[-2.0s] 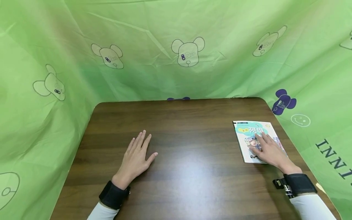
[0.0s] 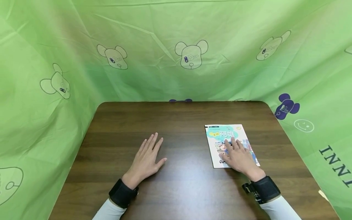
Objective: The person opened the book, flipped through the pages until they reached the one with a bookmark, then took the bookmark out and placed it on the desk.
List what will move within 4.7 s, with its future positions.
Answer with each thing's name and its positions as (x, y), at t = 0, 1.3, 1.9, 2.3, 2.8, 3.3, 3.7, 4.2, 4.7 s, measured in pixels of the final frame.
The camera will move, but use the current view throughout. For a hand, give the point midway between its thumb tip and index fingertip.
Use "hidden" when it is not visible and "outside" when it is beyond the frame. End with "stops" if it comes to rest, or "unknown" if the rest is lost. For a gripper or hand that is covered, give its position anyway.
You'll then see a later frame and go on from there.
illustrated children's book: (230, 145) (202, 145) (196, 146) stops
right hand: (228, 149) (198, 147) (195, 146) (209, 153) (213, 161) (215, 161) (213, 155) (212, 147) (218, 144)

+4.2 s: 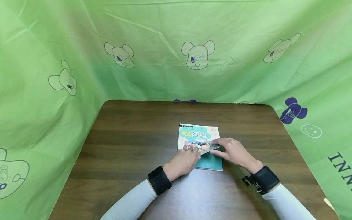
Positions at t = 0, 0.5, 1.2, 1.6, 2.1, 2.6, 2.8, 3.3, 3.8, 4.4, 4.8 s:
illustrated children's book: (200, 146) (199, 145) (197, 143) (191, 142) (180, 140) stops
left hand: (202, 154) (201, 144) (191, 137) (178, 132) (172, 143) (178, 157) (178, 160) (180, 164) (181, 163) (184, 163) (187, 163)
right hand: (216, 148) (222, 145) (215, 153) (215, 153) (216, 153) (216, 153) (216, 152) (217, 157) (216, 154) (218, 143) (221, 134)

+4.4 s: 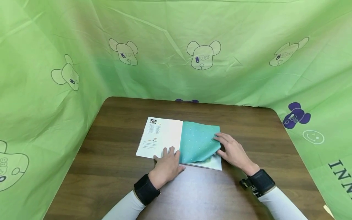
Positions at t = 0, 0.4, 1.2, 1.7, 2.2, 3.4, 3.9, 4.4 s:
left hand: (185, 163) (187, 163) (182, 156) (176, 142) (169, 138) (178, 154) (177, 158) (178, 160)
right hand: (219, 144) (223, 136) (216, 141) (215, 151) unknown

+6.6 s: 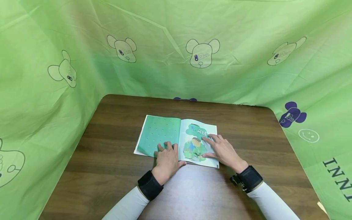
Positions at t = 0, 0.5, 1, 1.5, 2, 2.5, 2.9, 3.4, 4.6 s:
left hand: (183, 157) (181, 155) (174, 148) (163, 144) (157, 141) (159, 144) (166, 150) (181, 155) (179, 147)
right hand: (207, 148) (207, 146) (210, 149) (212, 153) (213, 155) (214, 155) (214, 154) (211, 148) (214, 141)

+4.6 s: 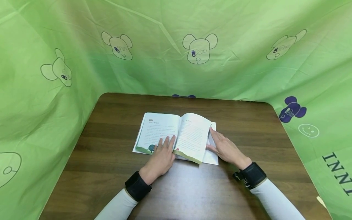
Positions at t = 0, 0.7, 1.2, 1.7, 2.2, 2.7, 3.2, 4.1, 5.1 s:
left hand: (177, 145) (167, 144) (156, 137) (155, 140) (162, 145) (167, 148) (176, 149) (185, 148) (179, 141)
right hand: (213, 139) (212, 150) (212, 150) (211, 149) (211, 148) (211, 145) (214, 141) (216, 133) (211, 137)

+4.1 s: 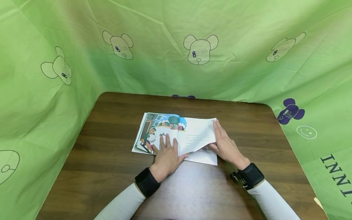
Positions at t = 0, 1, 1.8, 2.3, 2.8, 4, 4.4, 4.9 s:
left hand: (184, 148) (178, 141) (165, 135) (166, 144) (164, 145) unknown

